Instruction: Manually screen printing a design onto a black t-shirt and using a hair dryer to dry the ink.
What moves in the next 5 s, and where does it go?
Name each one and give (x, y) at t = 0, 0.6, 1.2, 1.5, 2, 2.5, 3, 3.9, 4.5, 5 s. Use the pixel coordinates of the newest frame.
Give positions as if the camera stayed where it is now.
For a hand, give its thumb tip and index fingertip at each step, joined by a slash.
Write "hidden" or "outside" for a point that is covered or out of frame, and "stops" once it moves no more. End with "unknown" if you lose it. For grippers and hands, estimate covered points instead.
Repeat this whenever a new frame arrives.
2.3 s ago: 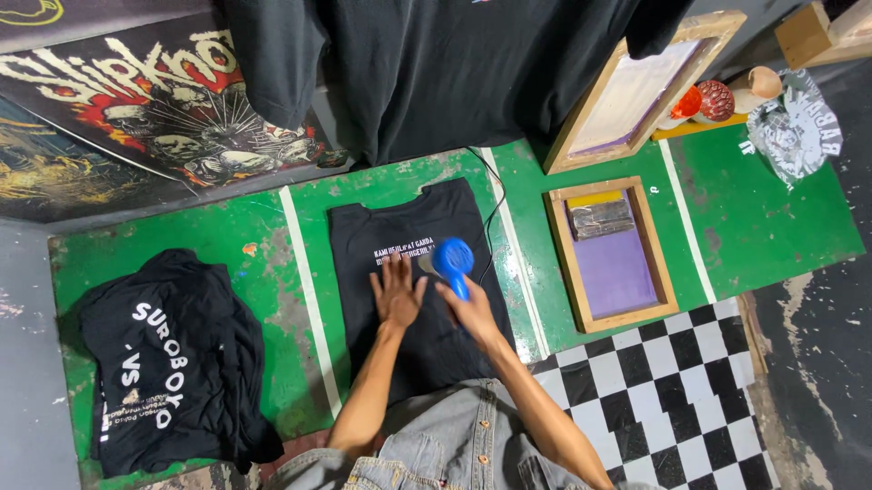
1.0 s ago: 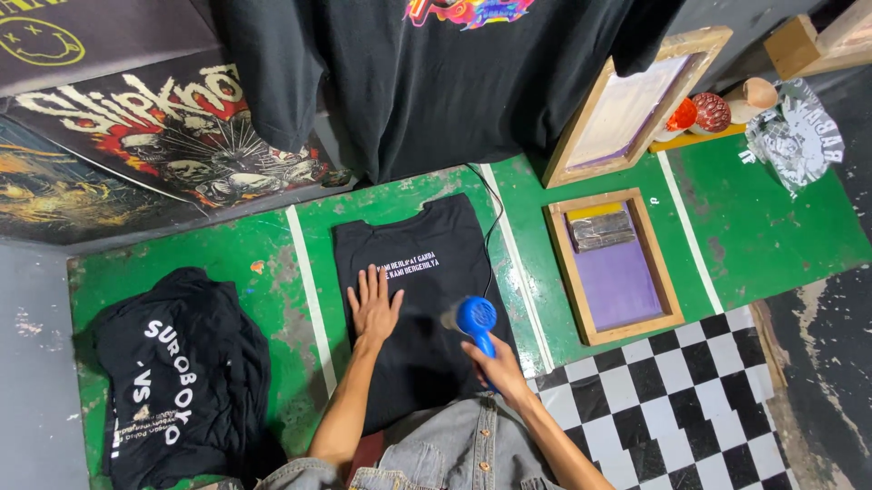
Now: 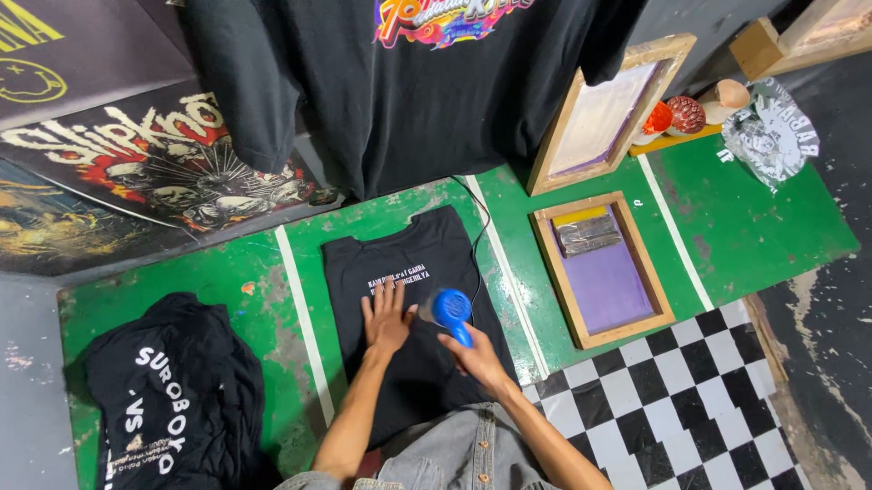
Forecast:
blue hair dryer: (451, 313) (456, 268) (466, 289) (507, 311) (394, 322) (491, 292) (434, 306) (470, 339) (402, 274) (475, 343)
left hand: (413, 313)/(401, 282) (426, 307)/(411, 280) (417, 309)/(407, 285) (382, 315)/(363, 291) (404, 323)/(386, 293) (378, 321)/(361, 297) (392, 321)/(381, 292) (388, 310)/(373, 281) (411, 342)/(399, 310) (383, 296)/(370, 266)
right hand: (439, 335)/(450, 343) (438, 293)/(446, 299) (453, 309)/(459, 317) (492, 331)/(493, 339) (392, 349)/(401, 346) (475, 312)/(482, 321) (419, 329)/(429, 336) (468, 366)/(467, 366) (402, 301)/(402, 300) (468, 367)/(467, 371)

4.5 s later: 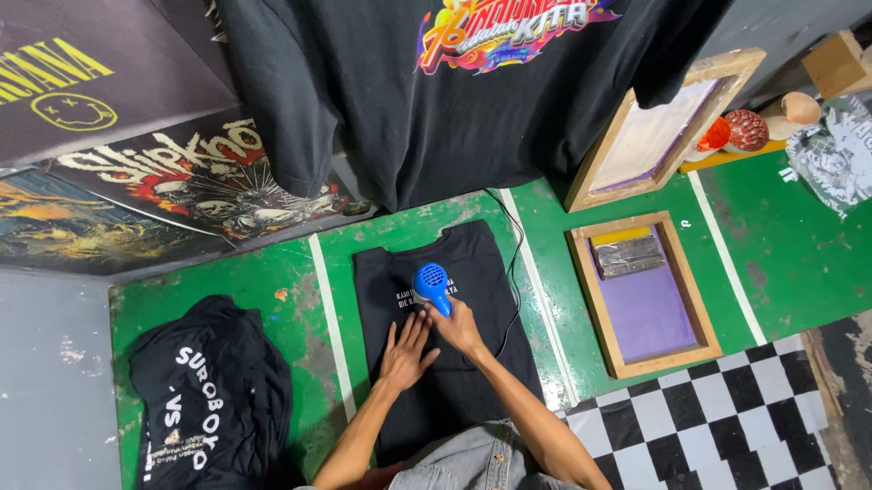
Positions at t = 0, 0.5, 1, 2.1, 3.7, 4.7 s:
blue hair dryer: (432, 284) (502, 358) (414, 319) (445, 293) (408, 308) (422, 274)
left hand: (437, 351)/(427, 318) (411, 303)/(399, 273) (418, 319)/(432, 297) (441, 333)/(423, 304) (422, 328)/(432, 302) (451, 323)/(442, 301)
right hand: (431, 312)/(431, 310) (495, 383)/(493, 386) (417, 347)/(423, 340) (438, 320)/(439, 317) (426, 346)/(428, 343) (424, 314)/(431, 318)

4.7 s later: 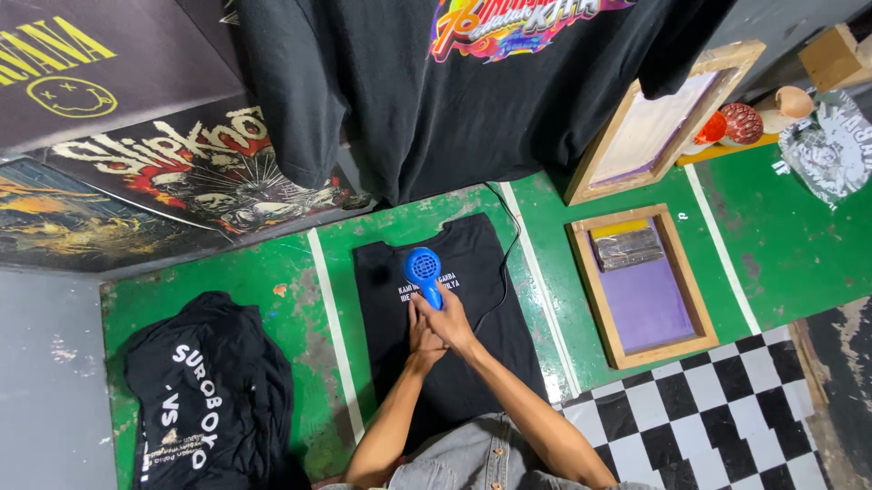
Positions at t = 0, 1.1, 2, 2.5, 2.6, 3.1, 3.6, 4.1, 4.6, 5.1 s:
blue hair dryer: (424, 271) (453, 286) (526, 342) (433, 290) (421, 288) (508, 325) (475, 301) (441, 273) (508, 349) (488, 279)
left hand: (450, 320)/(441, 298) (446, 319)/(430, 293) (414, 329)/(392, 303) (457, 316)/(447, 290) (467, 311)/(455, 282) (422, 329)/(407, 303) (437, 320)/(421, 294) (447, 322)/(440, 293) (418, 340)/(399, 312) (431, 308)/(412, 283)
right hand: (425, 311)/(433, 315) (445, 316)/(452, 323) (515, 364)/(516, 372) (428, 311)/(435, 315) (428, 313)/(435, 318) (493, 344)/(502, 354) (465, 324)/(473, 333) (427, 294)/(435, 301) (498, 374)/(496, 378) (470, 300)/(477, 311)

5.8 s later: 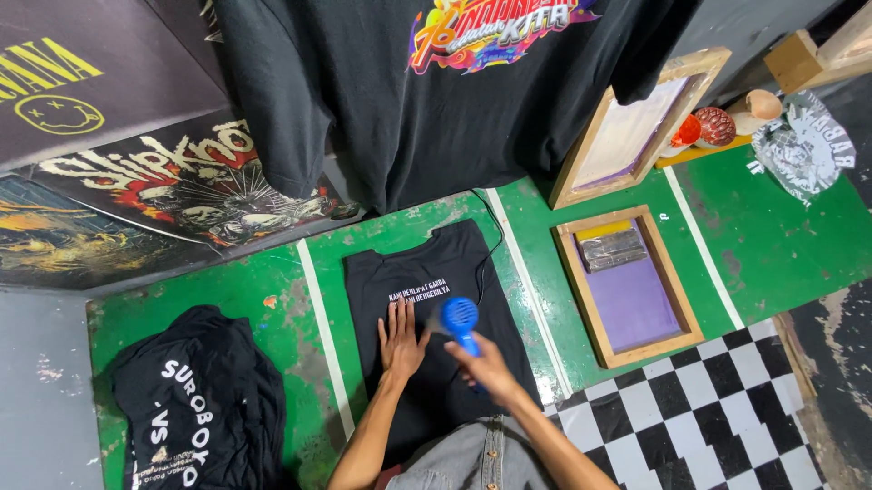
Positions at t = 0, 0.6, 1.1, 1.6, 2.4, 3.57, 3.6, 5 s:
blue hair dryer: (458, 320) (438, 312) (413, 313) (510, 314) (408, 331) (376, 338) (382, 336) (425, 319)
left hand: (428, 330)/(411, 303) (436, 323)/(414, 298) (433, 320)/(414, 294) (423, 344)/(402, 320) (431, 315)/(413, 289) (448, 298)/(430, 273) (446, 300)/(429, 275) (447, 318)/(432, 289)
right hand: (447, 344)/(456, 352) (428, 337)/(436, 343) (405, 339)/(409, 339) (493, 330)/(499, 343) (404, 353)/(412, 360) (375, 368)/(382, 366) (383, 363)/(389, 362) (419, 343)/(428, 350)

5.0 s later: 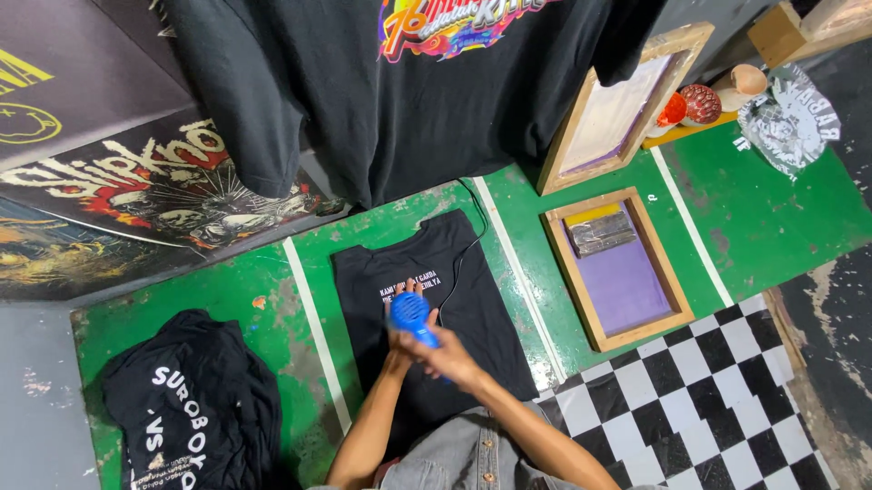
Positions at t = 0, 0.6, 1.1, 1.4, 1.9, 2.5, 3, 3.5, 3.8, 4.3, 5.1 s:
blue hair dryer: (410, 316) (493, 288) (367, 343) (453, 308) (524, 286) (354, 357) (500, 297) (452, 293) (332, 353) (472, 294) (348, 344)
left hand: (436, 312)/(419, 284) (432, 331)/(413, 306) (440, 298)/(422, 273) (427, 324)/(411, 292) (416, 339)/(398, 313) (413, 300)/(396, 275) (414, 334)/(395, 309) (420, 330)/(399, 305) (420, 301)/(398, 278) (413, 345)/(392, 319) (416, 300)/(394, 276)
right hand: (404, 340)/(414, 346) (479, 310)/(485, 316) (375, 369)/(388, 369) (447, 331)/(453, 337) (511, 302)/(515, 311) (366, 386)/(372, 381) (489, 315)/(494, 324) (443, 315)/(450, 322) (342, 381)/(348, 375) (463, 316)/(466, 319) (355, 373)/(361, 368)

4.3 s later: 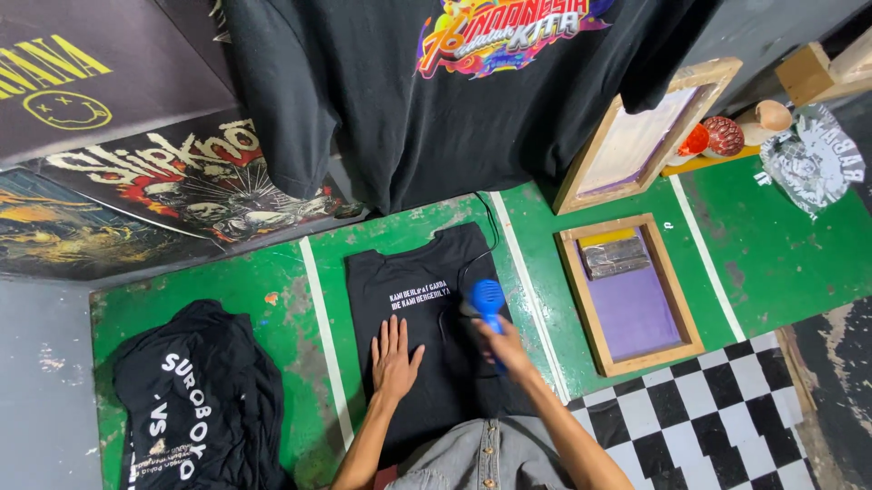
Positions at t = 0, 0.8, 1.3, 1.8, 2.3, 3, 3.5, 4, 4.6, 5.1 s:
blue hair dryer: (485, 301) (362, 340) (484, 302) (483, 297) (397, 328) (513, 300) (381, 342) (533, 306) (381, 344) (492, 307)
left hand: (422, 347)/(403, 319) (427, 303)/(408, 278) (422, 342)/(403, 315) (423, 334)/(403, 309) (413, 312)/(409, 285) (430, 342)/(411, 315) (434, 302)/(415, 277) (423, 350)/(405, 323) (440, 301)/(421, 276) (442, 334)/(423, 306)
right hand: (475, 321)/(477, 325) (367, 368)/(373, 364) (471, 322)/(476, 327) (471, 319)/(476, 326) (413, 340)/(421, 346) (499, 316)/(502, 327) (386, 370)/(392, 372) (518, 322)/(521, 331) (384, 370)/(391, 368) (480, 327)/(487, 336)

